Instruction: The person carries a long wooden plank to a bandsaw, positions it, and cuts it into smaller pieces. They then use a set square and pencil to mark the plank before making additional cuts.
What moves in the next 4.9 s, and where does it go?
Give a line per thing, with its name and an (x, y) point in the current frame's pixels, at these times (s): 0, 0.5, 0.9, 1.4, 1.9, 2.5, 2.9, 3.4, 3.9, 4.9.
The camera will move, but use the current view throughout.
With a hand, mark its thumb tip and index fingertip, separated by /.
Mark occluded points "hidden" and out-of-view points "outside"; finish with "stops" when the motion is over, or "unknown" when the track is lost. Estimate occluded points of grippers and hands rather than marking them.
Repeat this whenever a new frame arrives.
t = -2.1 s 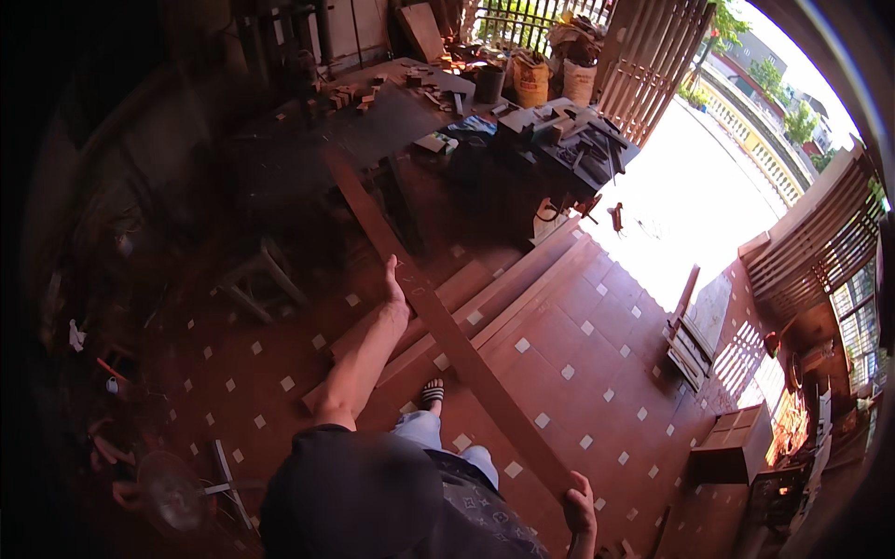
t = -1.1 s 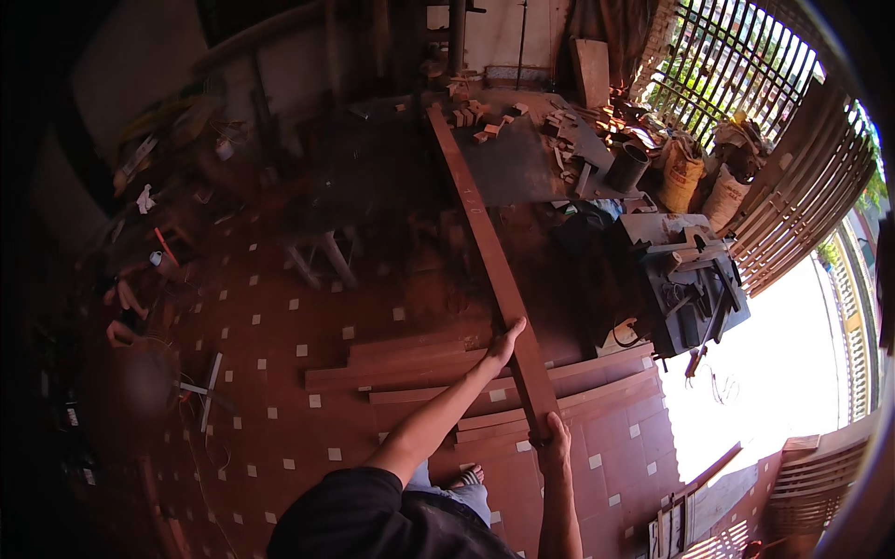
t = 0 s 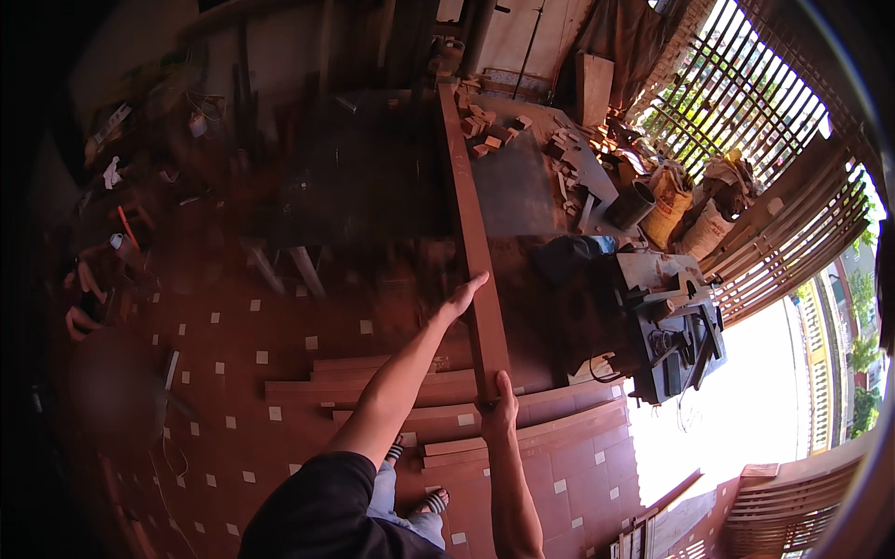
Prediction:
long wooden plank with slotted ends: (473, 245) (497, 207) stops
long wooden plank: (464, 249) (492, 219) stops
left hand: (485, 269)/(480, 270) (324, 476)/(312, 471) (297, 557)/outside (202, 416)/(203, 418) (202, 395)/(204, 405) (284, 168)/(285, 167) (324, 165)/(335, 158) (319, 170)/(332, 163) (312, 172)/(319, 168) (317, 160)/(324, 157)
right hand: (504, 371)/(491, 375) (485, 484)/(489, 487) (475, 507)/(477, 508) (352, 257)/(355, 274) (361, 257)/(364, 276) (342, 268)/(349, 289) (333, 268)/(322, 277) (333, 273)/(317, 285) (341, 283)/(326, 301) (342, 269)/(342, 279)

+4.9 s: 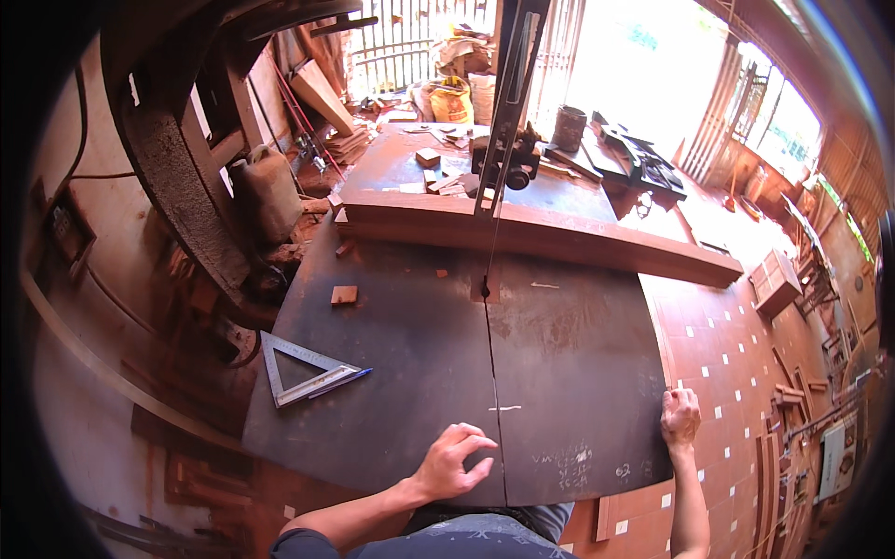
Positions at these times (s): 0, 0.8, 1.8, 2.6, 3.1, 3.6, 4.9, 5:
long wooden plank with slotted ends: (545, 221) (539, 225) (728, 323) (675, 371) (603, 370) (577, 374) (591, 313) (590, 311)
left hand: (491, 460)/(494, 446) (418, 395)/(415, 382) (470, 423)/(472, 406) (487, 443)/(499, 421) (425, 388)/(429, 372) (429, 392)/(427, 388) (464, 317)/(461, 314) (465, 316)/(462, 313)
right hand: (668, 392)/(673, 392) (556, 243)/(578, 225) (749, 253)/(728, 268) (747, 324)/(726, 330) (702, 354)/(690, 345) (688, 361)/(708, 367) (687, 298)/(677, 298) (688, 298)/(677, 297)

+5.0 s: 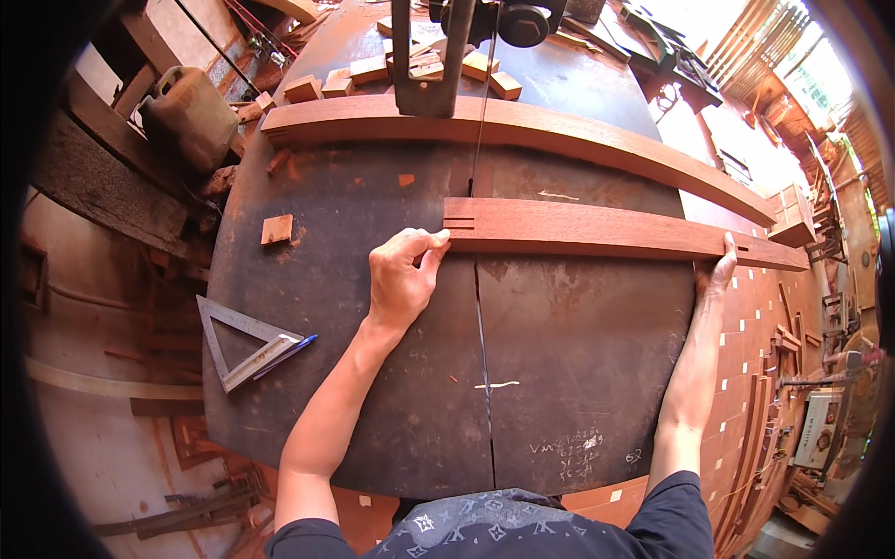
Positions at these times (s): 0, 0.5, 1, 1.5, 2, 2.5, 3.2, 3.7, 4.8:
left hand: (444, 244)/(439, 241) (446, 239)/(437, 238) (444, 233)/(433, 239) (442, 235)/(432, 239) (442, 236)/(434, 238) (445, 237)/(436, 236) (442, 233)/(434, 235) (442, 230)/(433, 234) (444, 223)/(434, 223)

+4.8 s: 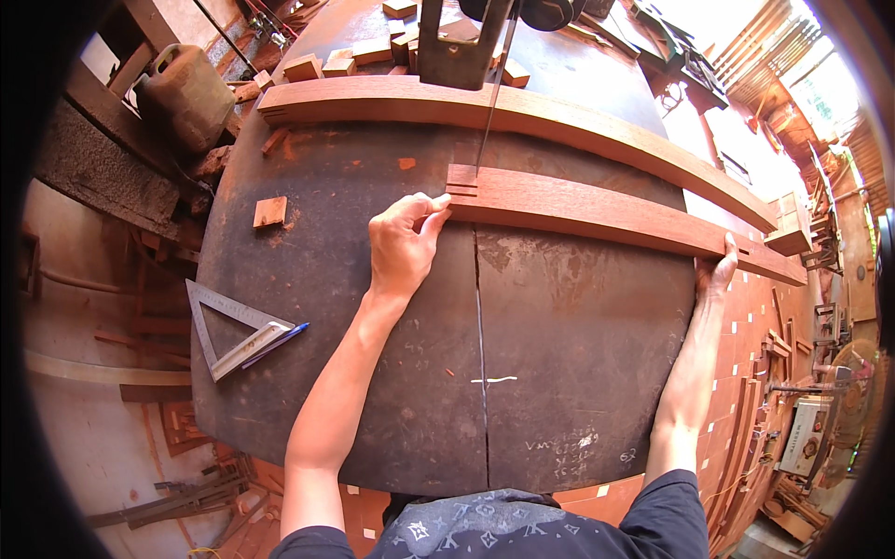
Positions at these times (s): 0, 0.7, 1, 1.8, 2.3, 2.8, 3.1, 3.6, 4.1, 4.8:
left hand: (446, 210)/(435, 209) (446, 212)/(439, 211) (444, 206)/(438, 208) (444, 208)/(437, 209) (442, 205)/(437, 205) (447, 205)/(438, 204) (448, 204)/(439, 203) (447, 202)/(439, 202) (450, 201)/(440, 201) (604, 272)/(601, 229)

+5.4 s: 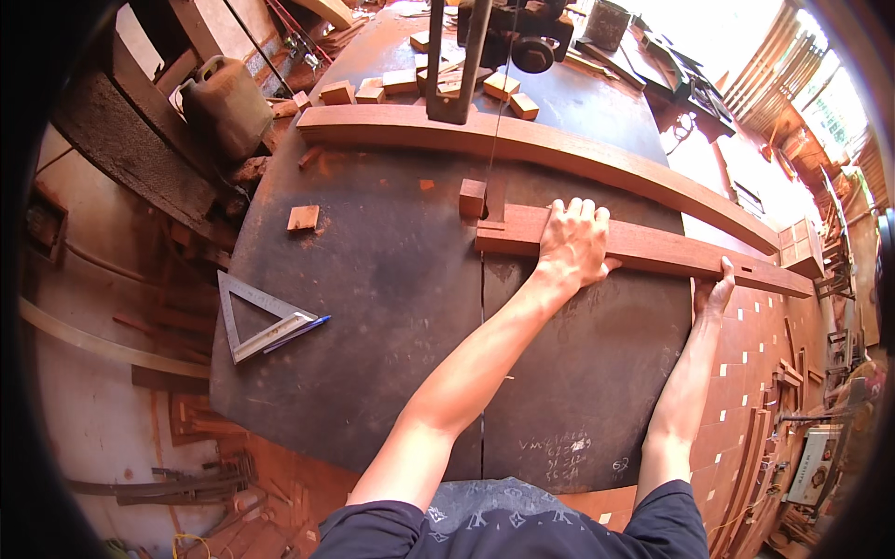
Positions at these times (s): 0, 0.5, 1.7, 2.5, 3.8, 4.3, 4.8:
long wooden plank with slotted ends: (640, 247) (640, 238) (640, 234) (640, 233) (643, 232) (647, 232) (717, 273)
left hand: (614, 263)/(594, 220) (613, 252)/(594, 210) (614, 246)/(596, 203) (616, 244)/(598, 203) (616, 244)/(594, 205) (612, 242)/(592, 199) (663, 294)/(639, 247)
right hand: (727, 259)/(718, 251) (726, 255)/(718, 249) (726, 252)/(719, 245) (727, 252)/(721, 244) (726, 255)/(719, 247) (721, 251)/(715, 244) (806, 285)/(799, 275)

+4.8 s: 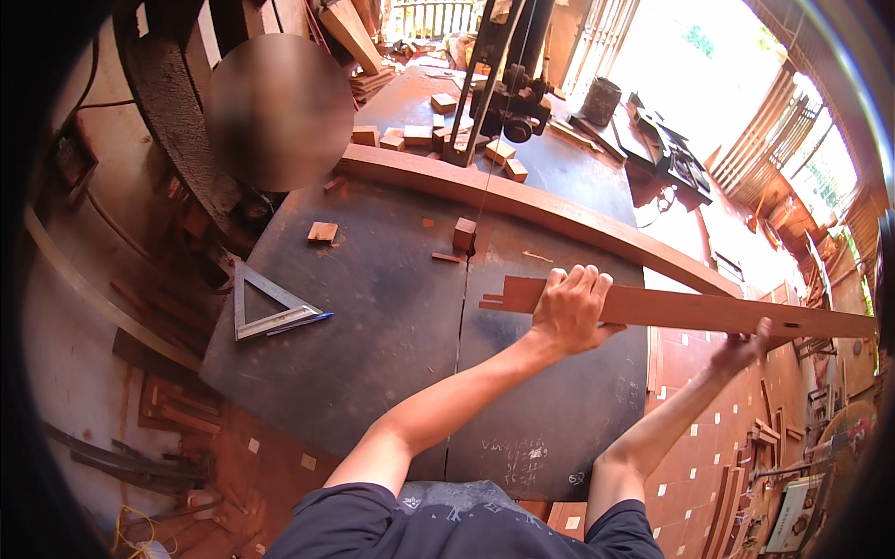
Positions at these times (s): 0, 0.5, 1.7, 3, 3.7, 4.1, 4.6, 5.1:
long wooden plank with slotted ends: (671, 310) (808, 361) (374, 327) (567, 337) (592, 292) (585, 292) stops
left hand: (620, 323)/(599, 283) (686, 385)/(682, 317) (195, 309)/(229, 266) (401, 310)/(396, 307) (452, 275)/(448, 270) (448, 271)/(438, 273) stops

